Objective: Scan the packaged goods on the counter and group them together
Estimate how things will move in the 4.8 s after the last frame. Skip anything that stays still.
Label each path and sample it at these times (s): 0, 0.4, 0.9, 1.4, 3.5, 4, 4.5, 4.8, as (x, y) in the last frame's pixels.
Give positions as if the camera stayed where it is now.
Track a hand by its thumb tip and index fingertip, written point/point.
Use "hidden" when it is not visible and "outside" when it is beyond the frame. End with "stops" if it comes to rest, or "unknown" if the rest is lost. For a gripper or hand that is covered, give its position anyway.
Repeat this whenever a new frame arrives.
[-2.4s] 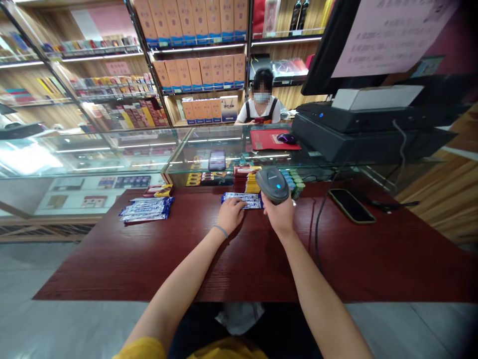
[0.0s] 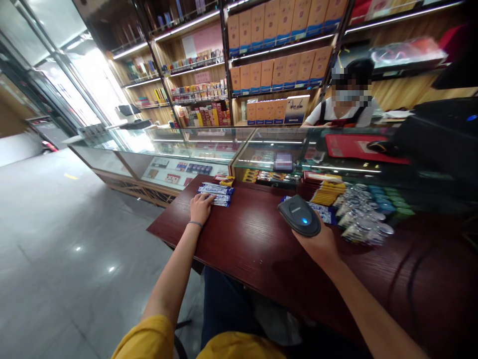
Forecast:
gray handheld barcode scanner: (300, 215) (305, 213) (308, 210) (298, 214) hidden (323, 211) (314, 213) (314, 213)
blue and white stick packet: (214, 198) (217, 188) (261, 189) (266, 194) (297, 216) stops
left hand: (210, 202)/(216, 196) (211, 196)/(215, 189) (260, 187)/(261, 186) (265, 195)/(266, 192) (291, 209)/(296, 203) (220, 202)/(222, 195) (211, 206)/(213, 202) (213, 203)/(214, 199)
right hand: (293, 225)/(298, 212) (295, 224)/(303, 210) (301, 220)/(311, 208) (298, 228)/(301, 213) unknown

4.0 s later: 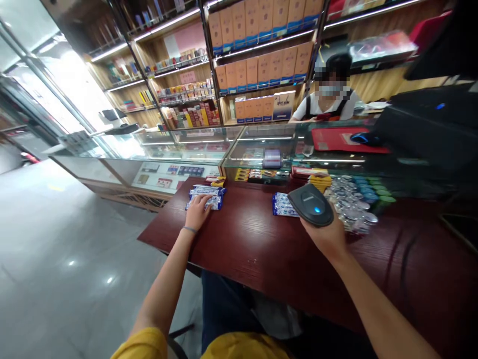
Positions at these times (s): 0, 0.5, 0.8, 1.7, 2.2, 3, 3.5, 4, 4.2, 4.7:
gray handheld barcode scanner: (311, 205) (303, 208) (303, 208) (294, 208) (290, 210) hidden hidden (354, 191) (351, 191) (342, 195)
blue and white stick packet: (209, 206) (206, 207) (206, 204) (256, 192) (256, 193) (304, 218) (310, 215) (308, 216) (308, 217) (301, 217)
left hand: (211, 205)/(213, 197) (202, 209)/(205, 204) (204, 206)/(205, 201) (252, 187)/(255, 193) (252, 190)/(256, 194) (288, 222)/(296, 223) (294, 220)/(302, 222) (291, 219)/(302, 219) (294, 220)/(303, 217) (252, 206)/(255, 196)
right hand: (299, 215)/(310, 204) (293, 219)/(304, 208) (292, 219)/(303, 207) (292, 219)/(298, 203) (290, 224)/(292, 206) unknown

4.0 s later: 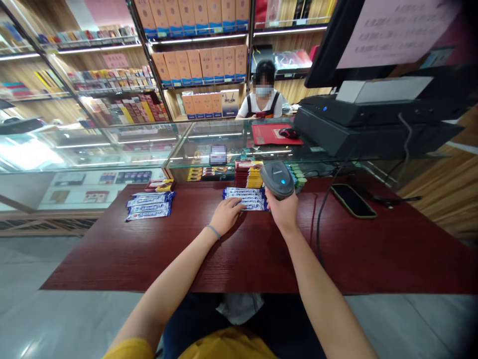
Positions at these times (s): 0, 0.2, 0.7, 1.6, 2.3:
gray handheld barcode scanner: (278, 178) (276, 179) (270, 183) (237, 205) (242, 200)
blue and white stick packet: (148, 215) (148, 215) (148, 215) (155, 217) (178, 191)
left hand: (238, 212)/(247, 209) (240, 212)/(247, 207) (201, 207)/(203, 196) (150, 219)/(150, 217) (176, 187)/(181, 190)
right hand: (265, 188)/(273, 180) (264, 188)/(272, 181) (257, 193)/(264, 186) (234, 215)/(238, 204) (235, 211)/(242, 197)

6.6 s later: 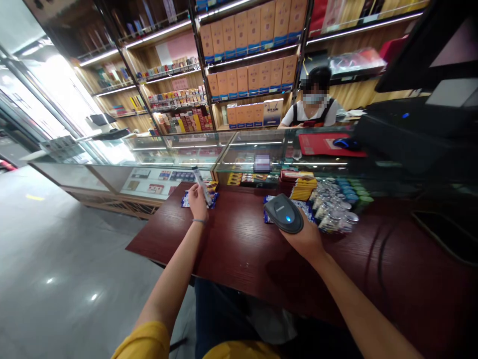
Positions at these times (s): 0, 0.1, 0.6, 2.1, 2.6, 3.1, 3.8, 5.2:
gray handheld barcode scanner: hidden (287, 212) (281, 213) (335, 193) (340, 194) (324, 197) (282, 215) (288, 210)
blue and white stick packet: (202, 185) (222, 188) (249, 199) (299, 202) (299, 202) (288, 201) hidden hidden
blue and white stick packet: hidden (197, 205) (197, 205) (197, 205) (197, 205) (197, 205) (202, 204) (252, 197)
left hand: (201, 185)/(200, 184) (219, 184)/(222, 184) (247, 200)/(250, 195) (285, 202)/(294, 202) (286, 203)/(292, 202) (261, 201)/(265, 195) (199, 209)/(200, 200) (250, 193)/(252, 197)

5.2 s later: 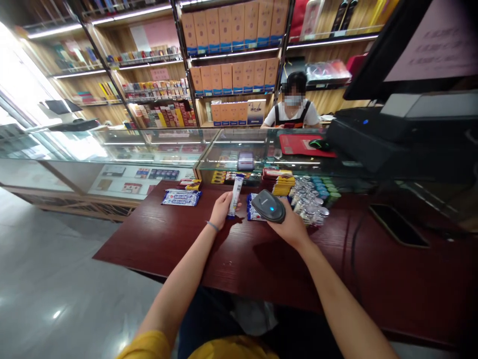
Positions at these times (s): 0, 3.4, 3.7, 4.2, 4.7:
gray handheld barcode scanner: (269, 206) (251, 219) (251, 220) (258, 215) (255, 217)
blue and white stick packet: (179, 202) (182, 206) (184, 208) (209, 193) (225, 197)
left hand: (233, 191)/(235, 195) (177, 208)/(181, 201) (181, 208)/(183, 207) (209, 189)/(214, 191) (224, 200)/(229, 200)
right hand: (266, 218)/(271, 201) (252, 228)/(254, 217) (252, 228)/(253, 217) (258, 222)/(261, 209) (260, 226)/(259, 211)

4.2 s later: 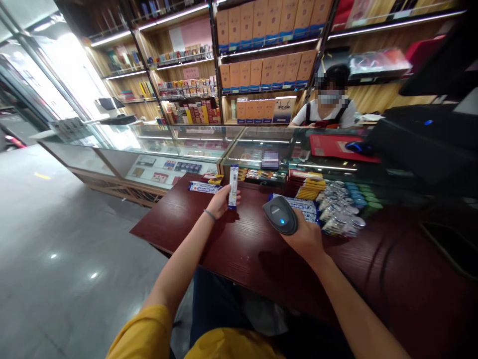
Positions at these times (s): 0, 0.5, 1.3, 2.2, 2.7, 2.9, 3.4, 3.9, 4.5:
gray handheld barcode scanner: (281, 215) (278, 217) (329, 198) (351, 197) (332, 200) (309, 203) (264, 218) (264, 221) (280, 214)
blue and white stick packet: (233, 187) (249, 193) (289, 210) (301, 209) (291, 208) (291, 208) (291, 208) (291, 208) hidden
blue and white stick packet: (204, 189) (204, 189) (204, 189) (204, 189) (204, 189) (204, 189) (206, 190) (211, 198) (236, 192)
left hand: (232, 185)/(236, 187) (246, 197)/(251, 197) (268, 210)/(275, 204) (289, 213)/(297, 210) (260, 204)/(264, 191) (237, 200)/(239, 188) (209, 198)/(211, 188) (211, 199)/(212, 196) (234, 184)/(239, 189)
right hand: (281, 223)/(285, 210) (282, 227)/(282, 212) (318, 208)/(332, 199) (335, 205)/(352, 196) (318, 209)/(333, 200) (300, 212)/(311, 204) (265, 227)/(267, 217) (265, 228)/(266, 218) (279, 222)/(283, 209)

